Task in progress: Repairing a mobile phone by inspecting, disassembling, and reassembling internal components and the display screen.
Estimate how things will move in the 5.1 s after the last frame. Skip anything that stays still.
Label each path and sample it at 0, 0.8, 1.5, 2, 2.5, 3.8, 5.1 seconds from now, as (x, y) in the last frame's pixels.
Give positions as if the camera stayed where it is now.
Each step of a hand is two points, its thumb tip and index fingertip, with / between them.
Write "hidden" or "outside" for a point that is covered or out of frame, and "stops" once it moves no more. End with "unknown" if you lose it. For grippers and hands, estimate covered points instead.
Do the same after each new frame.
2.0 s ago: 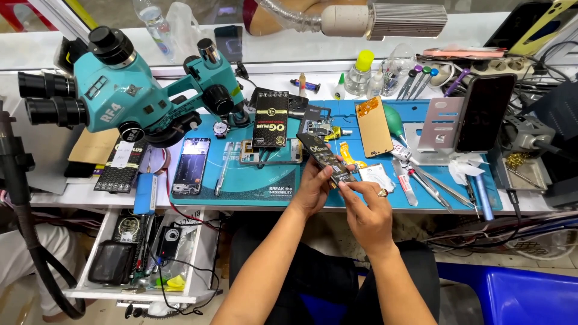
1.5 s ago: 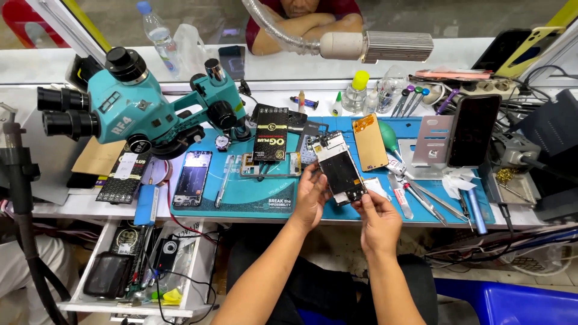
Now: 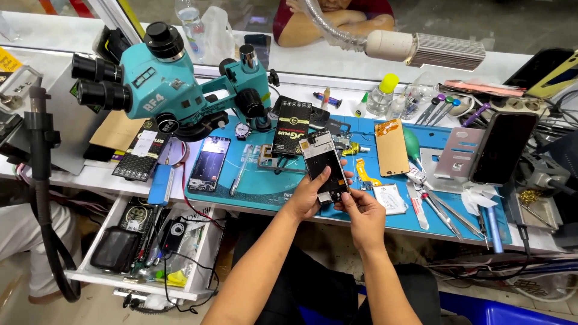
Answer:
phone frame with display screen: (324, 166) (324, 167) (324, 168) (332, 169) (338, 169) (337, 170) (311, 178)
left hand: (332, 167)/(343, 161) (326, 165)/(343, 157) (297, 156)/(341, 154) (316, 159)/(342, 154) (309, 159)/(338, 153) (318, 163)/(345, 162) (286, 164)/(327, 155)
right hand: (346, 193)/(344, 188) (348, 195)/(346, 189) (334, 198)/(356, 175) (329, 203)/(354, 174) (339, 202)/(365, 173) (332, 202)/(361, 171) (337, 203)/(331, 202)

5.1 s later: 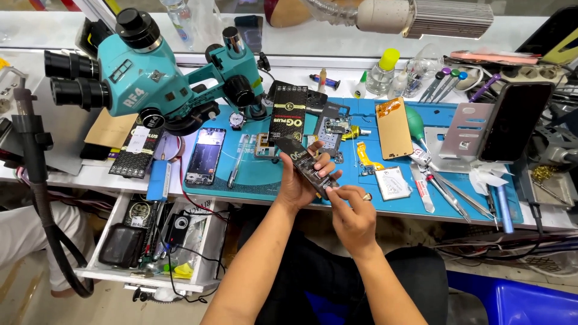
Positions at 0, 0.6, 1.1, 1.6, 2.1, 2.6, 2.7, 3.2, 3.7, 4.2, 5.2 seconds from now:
phone frame with display screen: (306, 168) (303, 166) (307, 165) (308, 165) (322, 156) (321, 158) (322, 157) (321, 157) (322, 157) (322, 159) (327, 99)
left hand: (280, 155)/(322, 143) (272, 153)/(327, 145) (281, 155)/(329, 149) (288, 154)/(322, 153) (326, 154)/(330, 148) (323, 153)/(338, 145) (323, 153)/(339, 146) (325, 154)/(340, 147) (328, 155)/(340, 152) (335, 156)/(342, 152) (329, 96)/(346, 87)
right hand: (335, 192)/(328, 191) (316, 203)/(308, 191) (313, 207)/(304, 191) (316, 206)/(315, 192) (346, 187)/(347, 178) (339, 189)/(345, 177) (340, 188)/(345, 177) (338, 188)/(343, 178) (339, 187)/(343, 178) (340, 186)/(342, 180) (334, 186)/(336, 182)

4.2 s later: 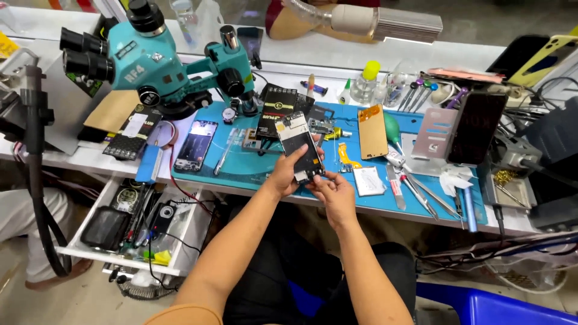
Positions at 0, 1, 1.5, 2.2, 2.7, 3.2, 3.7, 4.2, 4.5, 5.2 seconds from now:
phone frame with display screen: (300, 148) (308, 96) (303, 104) (290, 134) (289, 132) (289, 132) stops
small blue circuit board: (346, 168) (346, 168) (346, 168) (346, 168) (346, 161) (331, 158) (325, 155) (321, 155) stops
left hand: (310, 144)/(317, 141) (310, 93)/(325, 87) (304, 101)/(319, 93) (288, 128)/(304, 120) (297, 132)/(301, 117) (302, 135)/(301, 115) (303, 133)/(306, 117) stops
right hand: (315, 175)/(319, 172) (311, 176)/(313, 173) (306, 175)/(309, 172) (346, 168)/(342, 162) (349, 157)/(346, 151) (329, 158)/(336, 152) (323, 156)/(328, 151) (320, 151)/(326, 148) stops

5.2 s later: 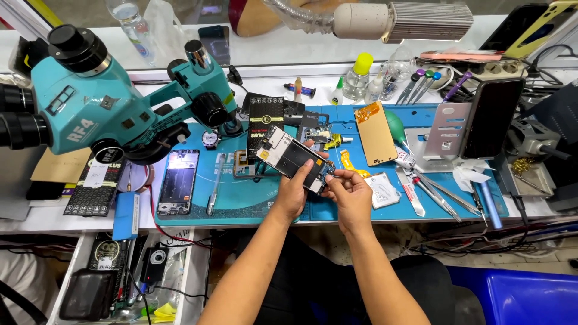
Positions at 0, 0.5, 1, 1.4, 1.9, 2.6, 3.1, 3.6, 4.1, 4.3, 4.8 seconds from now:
left hand: (311, 161)/(312, 143) (311, 163)/(313, 143) (327, 177)/(315, 144) (329, 180)/(318, 148) stops
right hand: (327, 178)/(333, 172) (328, 178)/(332, 172) (335, 176)/(336, 172) (336, 168)/(335, 166) (332, 172)/(335, 166) (332, 173)/(335, 165) (333, 173)/(335, 166) (337, 168)/(334, 167) (333, 173)/(334, 167) stops

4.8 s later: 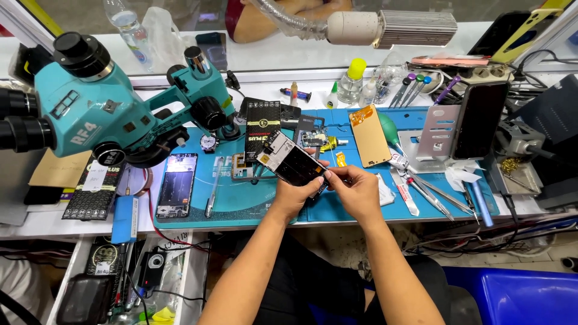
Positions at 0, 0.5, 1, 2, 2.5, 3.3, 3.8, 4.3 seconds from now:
small blue circuit board: (321, 187) (318, 186) (319, 184) (322, 182) (320, 178) (316, 174) (318, 175) (324, 176)
left hand: (325, 180)/(317, 151) (319, 177)/(308, 150) (320, 178)/(305, 149) (322, 179)/(309, 147) (319, 180)/(306, 145) (317, 176)/(299, 147) (319, 176)/(295, 148) (322, 178)/(300, 152)
right hand: (329, 173)/(329, 168) (316, 316)/(297, 307) (378, 221)/(381, 240) (325, 206)/(325, 183) (328, 206)/(331, 182) (346, 193)/(345, 191) (352, 193)/(349, 191) (347, 175)/(346, 172)

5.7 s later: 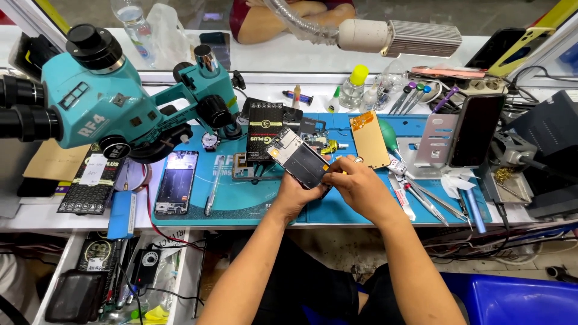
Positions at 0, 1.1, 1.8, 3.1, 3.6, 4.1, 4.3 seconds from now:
right hand: (333, 180)/(325, 184) (339, 189)/(327, 182) (336, 177)/(330, 179) (338, 187)/(334, 187) (333, 183)/(327, 182) (345, 183)/(332, 181) (348, 185)/(329, 183)

